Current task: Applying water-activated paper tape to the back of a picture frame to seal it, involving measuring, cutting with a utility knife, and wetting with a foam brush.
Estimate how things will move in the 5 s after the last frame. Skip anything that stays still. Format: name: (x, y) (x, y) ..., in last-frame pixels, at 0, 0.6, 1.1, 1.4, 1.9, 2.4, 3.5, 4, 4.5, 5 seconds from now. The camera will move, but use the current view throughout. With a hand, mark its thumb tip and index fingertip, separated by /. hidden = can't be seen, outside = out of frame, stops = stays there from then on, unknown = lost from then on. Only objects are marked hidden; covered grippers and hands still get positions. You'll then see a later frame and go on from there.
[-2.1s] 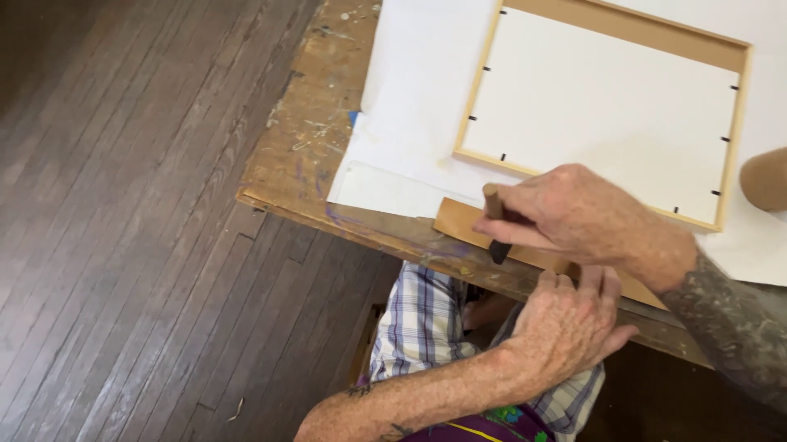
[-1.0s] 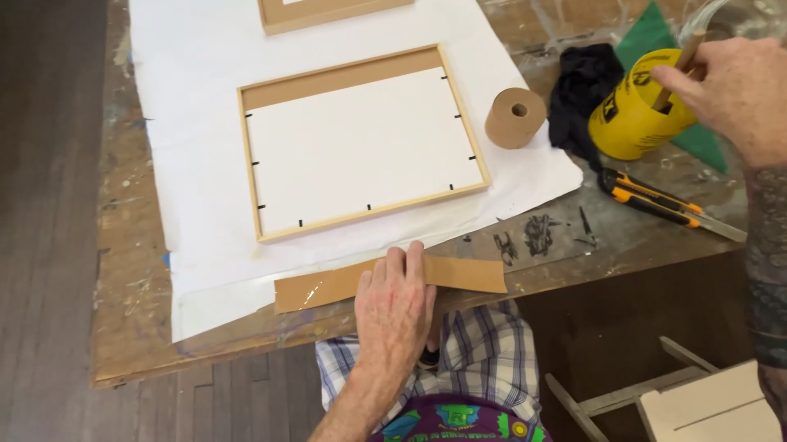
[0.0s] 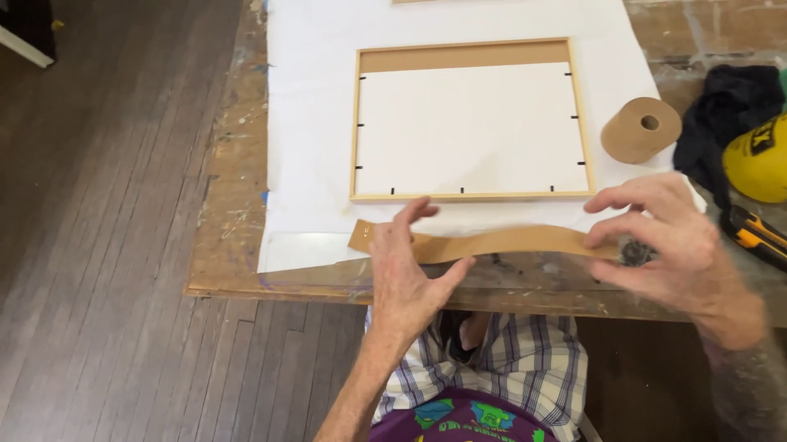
strip of brown paper tape: (486, 243) (479, 208) (465, 176) (461, 183) (460, 185) (462, 184) (469, 182) (469, 183) (474, 181) (478, 184)
left hand: (471, 260)/(426, 200) (386, 248)/(384, 215) (379, 181)/(368, 152) (379, 194)/(368, 155) (382, 198)/(370, 157) (381, 198)/(371, 157) (381, 185)/(376, 159) (380, 187)/(373, 158) (371, 185)/(371, 157) (373, 189)/(372, 160)
right hand: (583, 252)/(596, 241) (604, 186)/(614, 178) (580, 172)/(582, 173) (570, 181)/(571, 178) (569, 185)/(570, 180) (570, 194)/(571, 184) (602, 188)/(615, 177) (585, 197)/(610, 183) (595, 194)/(616, 183) (600, 194)/(626, 178)

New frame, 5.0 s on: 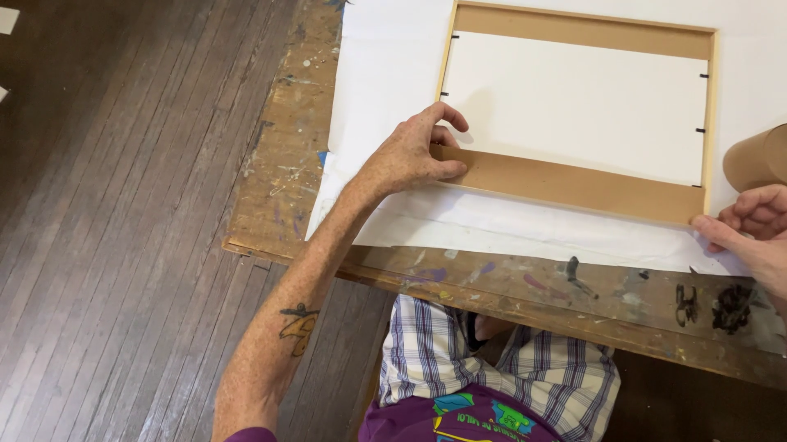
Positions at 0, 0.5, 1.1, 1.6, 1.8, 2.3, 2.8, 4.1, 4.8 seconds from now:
left hand: (456, 171)/(460, 137) (453, 171)/(460, 137) (455, 175)/(461, 138) (438, 192)/(430, 173) (422, 175)/(428, 172) (420, 176)/(424, 180) (422, 175)/(424, 187) (510, 221)/(515, 189) (462, 206)/(446, 188)
right hand: (699, 221)/(739, 209) (700, 220)/(731, 214) (697, 223)/(730, 218) (701, 222)/(734, 215) (701, 222)/(738, 214) (701, 223)/(734, 216) (702, 226)/(736, 221) (564, 249)/(566, 228) (689, 269)/(710, 239)

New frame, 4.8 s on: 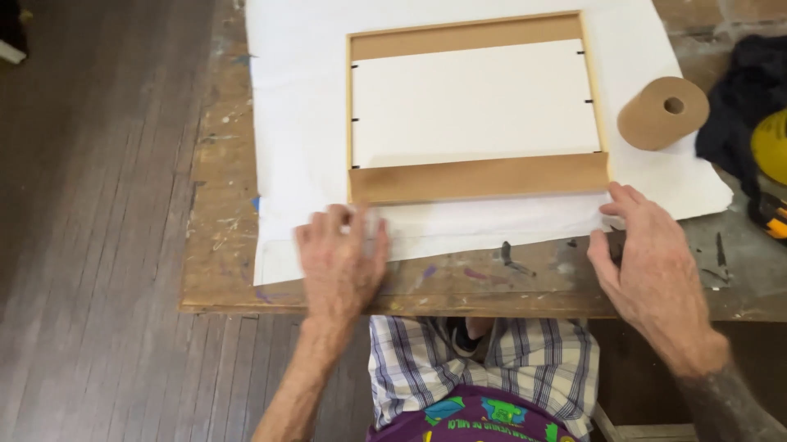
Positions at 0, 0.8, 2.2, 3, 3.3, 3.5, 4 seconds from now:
strip of brown paper tape: (480, 178) (469, 181) (463, 181) (471, 180) (469, 180) (467, 181) (475, 183)
left hand: (384, 222)/(364, 209) (439, 336)/(440, 307) (354, 207)/(339, 204) (350, 207)/(348, 206) (354, 207)/(349, 206) (352, 209)/(349, 206) (359, 207)/(351, 207)
right hand: (594, 234)/(606, 202) (561, 342)/(550, 319) (565, 201)/(574, 193) (516, 201)/(514, 193) (451, 206)/(449, 198) (402, 211)/(399, 204) (364, 205)/(362, 197)

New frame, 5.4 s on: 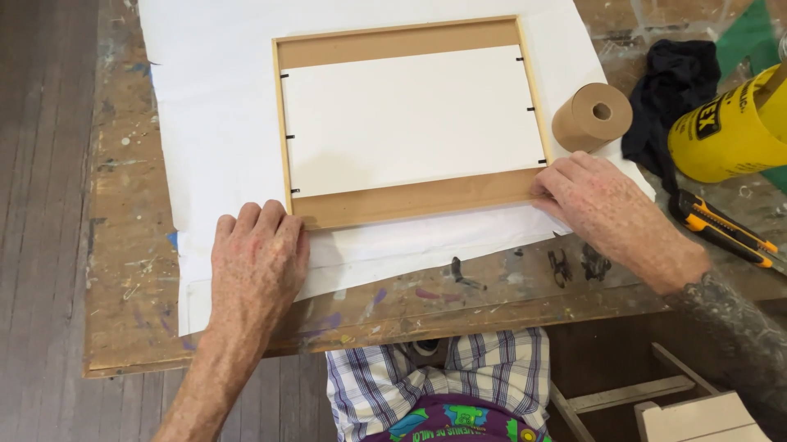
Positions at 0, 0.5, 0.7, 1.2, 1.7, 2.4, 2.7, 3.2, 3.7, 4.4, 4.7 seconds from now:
black cloth: (668, 101) (668, 101) (668, 101) (668, 101) (668, 101) (435, 134) (384, 186) (274, 201) (283, 196) (540, 165) (563, 126)
left hand: (298, 224)/(288, 239) (297, 233)/(296, 229) (296, 236)/(295, 231) (296, 237)/(292, 233) (301, 241)/(296, 231) (378, 277)/(349, 238) (383, 272)/(337, 233) (386, 267)/(338, 233) stops
right hand: (534, 208)/(545, 197) (470, 215)/(478, 205) (420, 222)/(427, 211) (350, 223)/(350, 219) (647, 84)/(693, 61) (474, 152)/(445, 139) (424, 213)/(406, 200) (323, 218)/(287, 227) (312, 212)/(297, 223) (564, 183)/(539, 197) (582, 124)/(553, 119)

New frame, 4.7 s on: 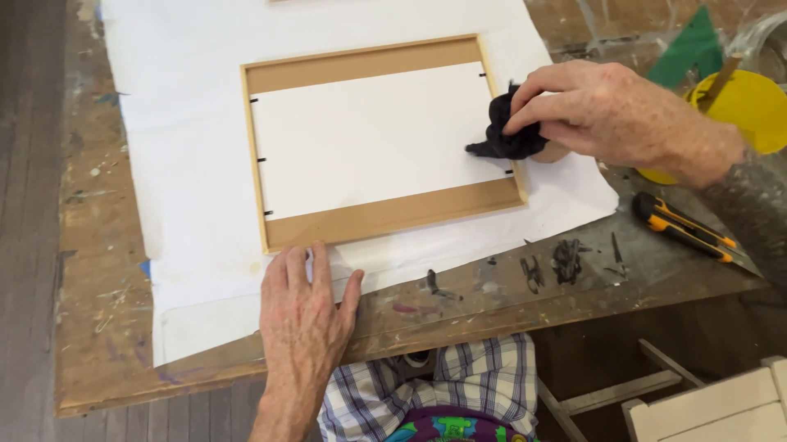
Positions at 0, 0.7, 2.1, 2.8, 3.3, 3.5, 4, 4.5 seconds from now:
strip of brown paper tape: (393, 215) (393, 215) (393, 215) (393, 215) (393, 215) (393, 215) (292, 192) (267, 126)
wooden picture frame with white backing: (378, 140) (378, 140) (378, 140) (378, 140) (378, 140) (378, 140) (311, 20) (374, 105)
black cloth: (513, 129) (475, 167) (369, 204) (533, 184) (603, 74) stops
left hand: (363, 275)/(315, 244) (371, 273)/(317, 239) (263, 257)/(248, 209) (281, 264)/(248, 216) (372, 288)/(384, 247) (394, 264)/(384, 243) (371, 247)/(300, 197) (269, 142)/(249, 109)
right hand: (539, 126)/(512, 123) (489, 190)/(465, 202) (355, 243)/(341, 230) (543, 203)/(523, 179) (509, 8)/outside (357, 48)/(357, 17) outside (452, 94)/(497, 50)

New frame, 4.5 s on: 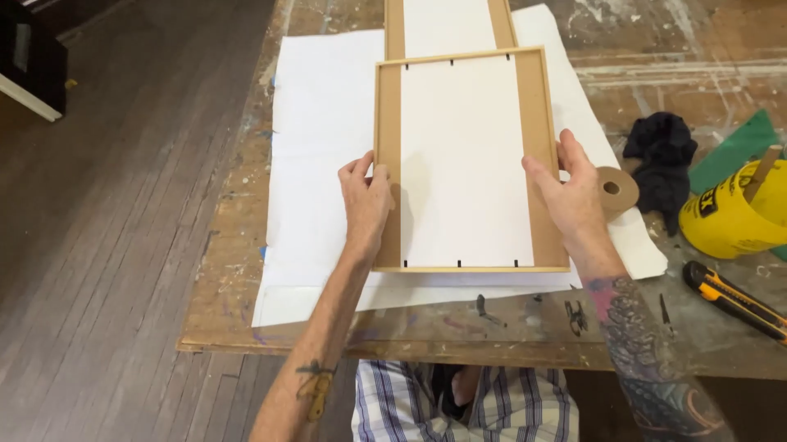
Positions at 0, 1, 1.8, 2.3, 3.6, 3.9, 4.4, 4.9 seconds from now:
strip of brown paper tape: (389, 167) (398, 183) stops
wooden picture frame with white backing: (465, 162) (466, 183) stops
roll of brown paper tape: (611, 193) (611, 193) (612, 199) (592, 273) (465, 279) (458, 278) (438, 244) (439, 249)
left hand: (387, 178)/(374, 155) (392, 177)/(386, 168) (592, 213)/(647, 183) (621, 304)/(569, 241) (402, 299)/(412, 266) (392, 284)/(390, 253) (388, 272)/(386, 249) (385, 275)/(385, 256)
right hand: (527, 160)/(567, 134) (517, 178)/(555, 153) (654, 380)/(636, 358) (565, 293)/(606, 257) (452, 314)/(468, 259) (443, 309)/(460, 257) (427, 279)/(437, 231) (429, 284)/(437, 235)

